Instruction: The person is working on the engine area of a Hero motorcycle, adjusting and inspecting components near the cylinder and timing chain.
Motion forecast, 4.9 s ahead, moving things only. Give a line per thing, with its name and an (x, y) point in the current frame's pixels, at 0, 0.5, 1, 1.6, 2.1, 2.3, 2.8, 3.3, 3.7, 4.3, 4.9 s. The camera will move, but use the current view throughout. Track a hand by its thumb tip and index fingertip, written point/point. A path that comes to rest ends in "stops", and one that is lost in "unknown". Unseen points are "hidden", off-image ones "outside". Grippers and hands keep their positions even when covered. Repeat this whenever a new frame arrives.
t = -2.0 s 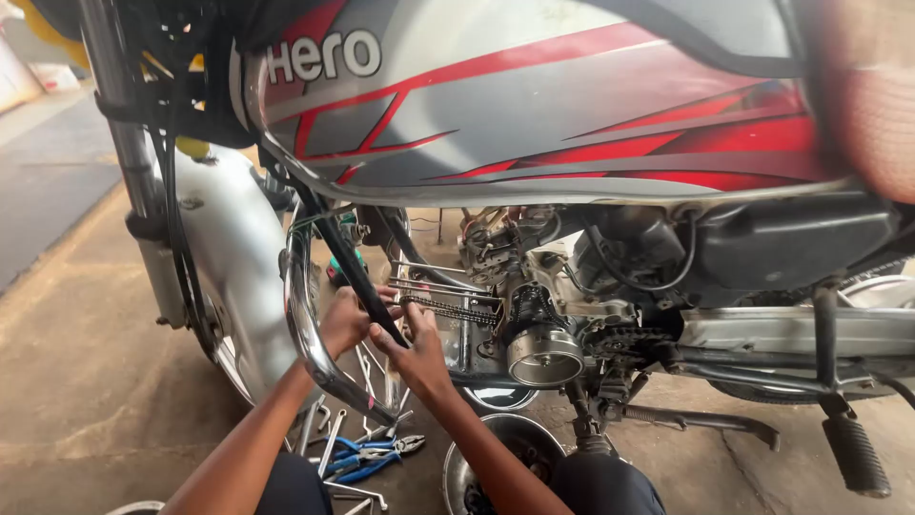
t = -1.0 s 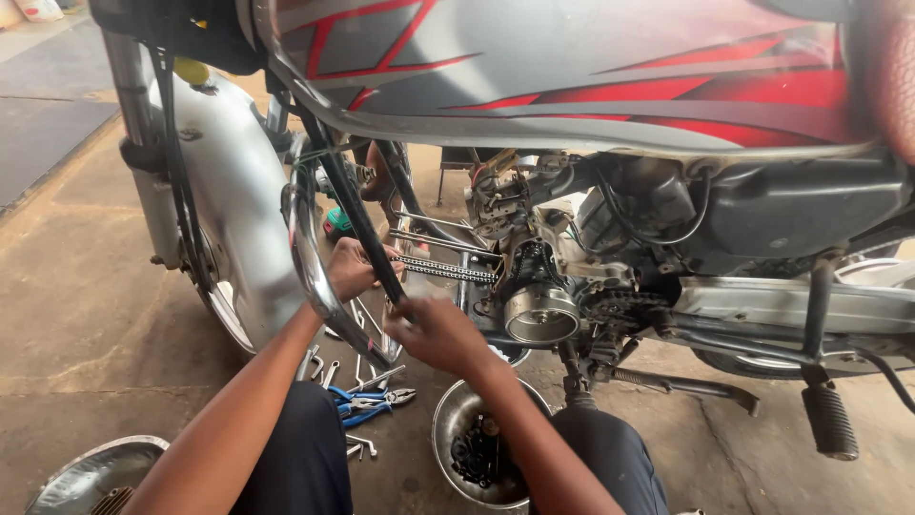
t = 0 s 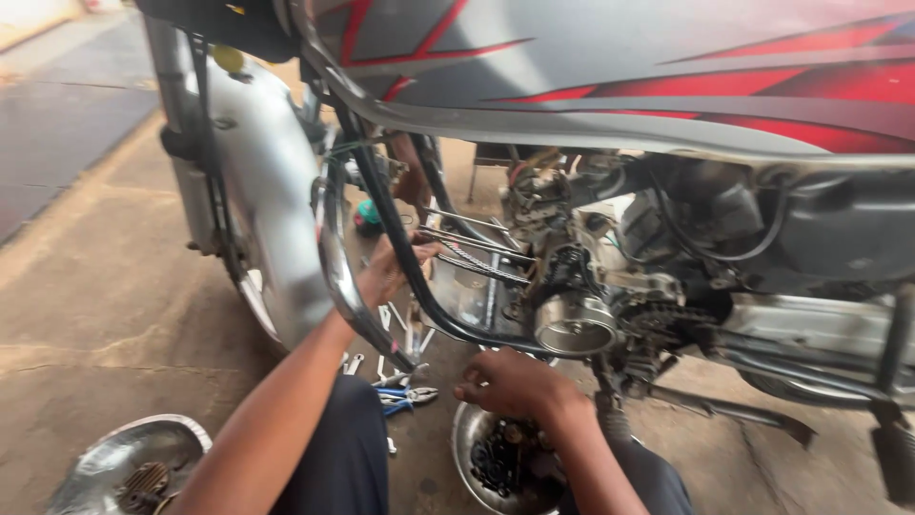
left hand: (415, 250)/(425, 254) (438, 243)/(426, 240) (443, 250)/(421, 241) (441, 253)/(413, 257) (440, 254)/(410, 248) (438, 256)/(417, 253) (452, 251)/(435, 232) (443, 249)/(426, 201) (439, 254)/(425, 238) (438, 255)/(425, 229) (443, 257)/(424, 221)
right hand: (457, 394)/(469, 382) (459, 398)/(473, 386) (461, 402)/(475, 388) (460, 404)/(476, 393) (524, 350)/(554, 367) (532, 346)/(561, 371) (601, 329)/(606, 347) (617, 314)/(575, 329) (593, 308)/(578, 309) (575, 311)/(575, 321) (608, 306)/(574, 312)

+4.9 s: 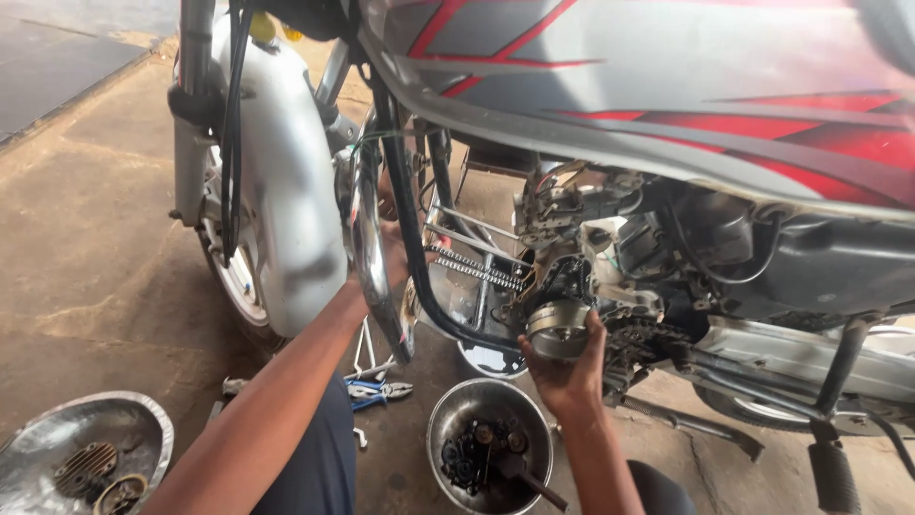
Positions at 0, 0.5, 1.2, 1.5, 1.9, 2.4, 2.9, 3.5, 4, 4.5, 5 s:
left hand: (441, 255)/(425, 218) (435, 256)/(419, 214) (438, 254)/(424, 224) (444, 250)/(431, 225) (427, 239)/(427, 215) (424, 239)/(434, 228) (416, 226)/(438, 228) (441, 256)/(419, 255) (440, 258)/(417, 251) (441, 264)/(422, 275) (433, 259)/(435, 265)
right hand: (598, 315)/(561, 319) (603, 316)/(560, 323) (598, 312)/(553, 321) (607, 334)/(522, 350) (579, 332)/(561, 333) (570, 330)/(558, 331) (575, 330)/(556, 333) (564, 329)/(551, 341) (559, 334)/(551, 349) (556, 331)/(544, 346) (556, 329)/(545, 344)

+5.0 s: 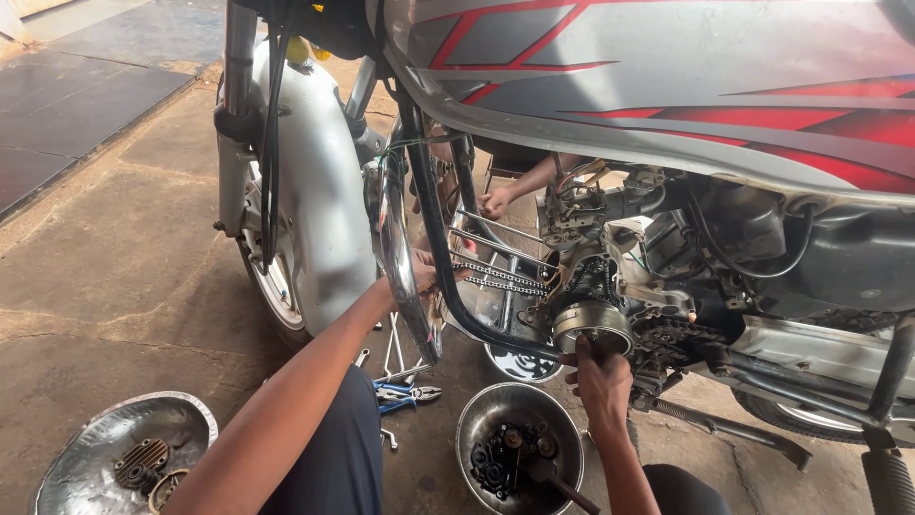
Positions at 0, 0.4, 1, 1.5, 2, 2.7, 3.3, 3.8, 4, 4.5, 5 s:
metal timing chain: (500, 276) (503, 276) (501, 278) (494, 286) (501, 288) (503, 288) (501, 292) (496, 278) (498, 275) (520, 284) (540, 292)
left hand: (458, 268)/(460, 274) (468, 271)/(448, 280) (465, 277)/(448, 281) (465, 282)/(460, 263) (470, 284)/(450, 276) (474, 279)/(451, 286) (463, 294)/(447, 287) (453, 265)/(439, 265) (426, 241)/(445, 254) (530, 222)/(548, 239) (496, 253)/(497, 305)
right hand: (582, 337)/(571, 353) (579, 338)/(568, 355) (587, 354)/(594, 354) (580, 253)/(642, 229) (584, 260)/(643, 220) (593, 268)/(642, 229) (549, 396)/(546, 383) (553, 419)/(562, 406) (549, 414)/(557, 401) stops

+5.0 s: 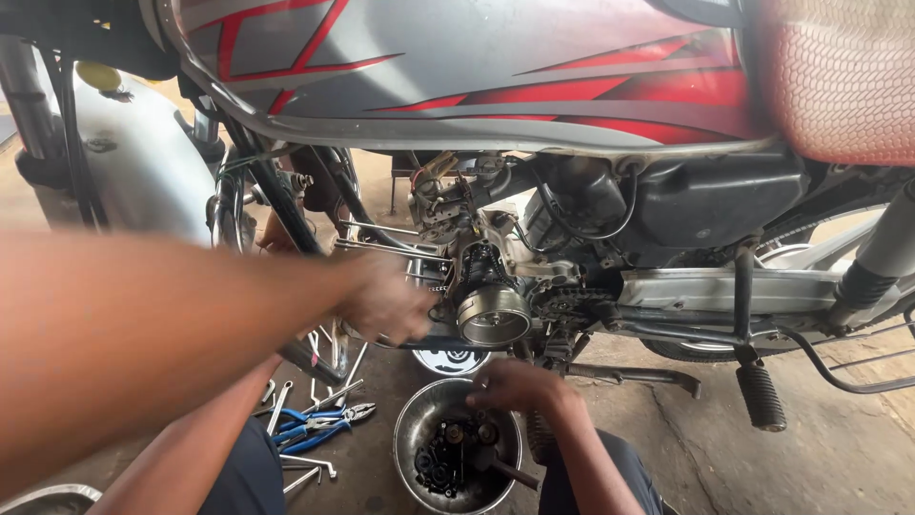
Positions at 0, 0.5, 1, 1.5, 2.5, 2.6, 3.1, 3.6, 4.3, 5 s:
metal timing chain: (433, 289) (386, 299) (408, 299) stops
left hand: (376, 261)/(393, 312) (357, 300)/(332, 301) (341, 304)/(321, 305) (334, 305)/(317, 310) (334, 304)/(321, 293) (334, 302)/(318, 300) (331, 306)/(312, 307) (330, 302)/(315, 304) (326, 312)/(312, 315) outside
right hand: (468, 403)/(477, 390) (489, 224)/(494, 235) (496, 226)/(499, 237) (507, 230)/(502, 241) (505, 230)/(493, 255) (490, 223)/(486, 243) (491, 211)/(498, 240) (510, 218)/(509, 237) (456, 471)/(455, 475) (504, 500)/(505, 503)

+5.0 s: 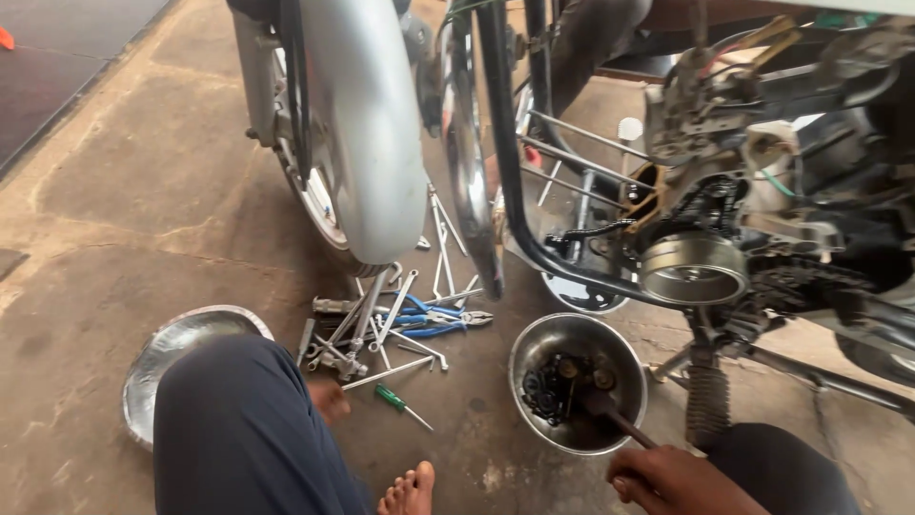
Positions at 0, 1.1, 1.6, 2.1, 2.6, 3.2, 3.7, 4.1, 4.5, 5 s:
left hand: (423, 478)/(418, 461) (346, 291)/(348, 272) (352, 230)/(358, 209) unknown
right hand: (620, 483)/(616, 484) (588, 460)/(589, 466) (593, 448)/(593, 454) (645, 421)/(628, 395) outside outside outside outside outside outside

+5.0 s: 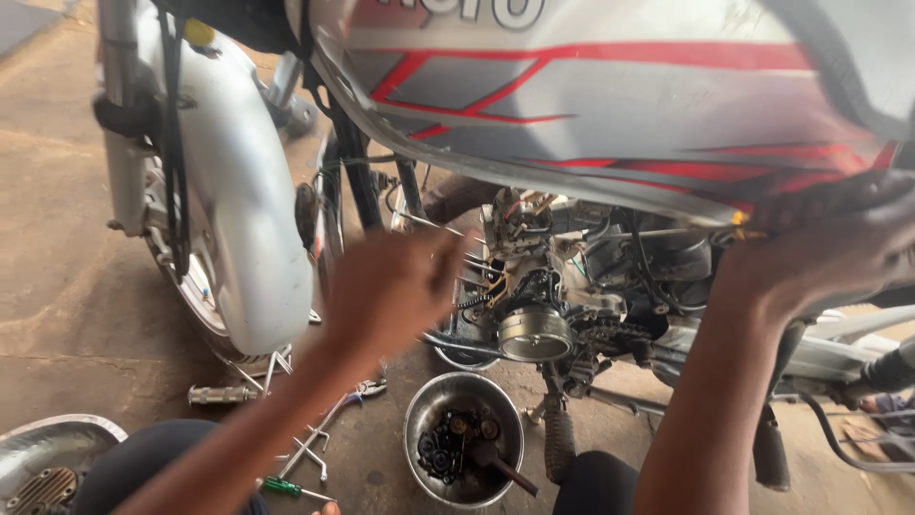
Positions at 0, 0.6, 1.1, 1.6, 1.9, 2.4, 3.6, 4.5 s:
long yellow-handled screwdriver: (715, 227) (834, 335) (824, 340) (818, 330) (833, 322) (748, 220) (676, 212) (681, 213)
left hand: (478, 259)/(458, 283) (569, 246)/(567, 256) (567, 245)/(579, 258) (585, 257)/(578, 259) (569, 247)/(583, 271) (580, 307)/(571, 329) (475, 366)/(460, 332) (468, 370)/(438, 346)
right hand: outside/(856, 221) outside outside outside outside outside (879, 168)/(805, 169) (862, 168)/(814, 159)

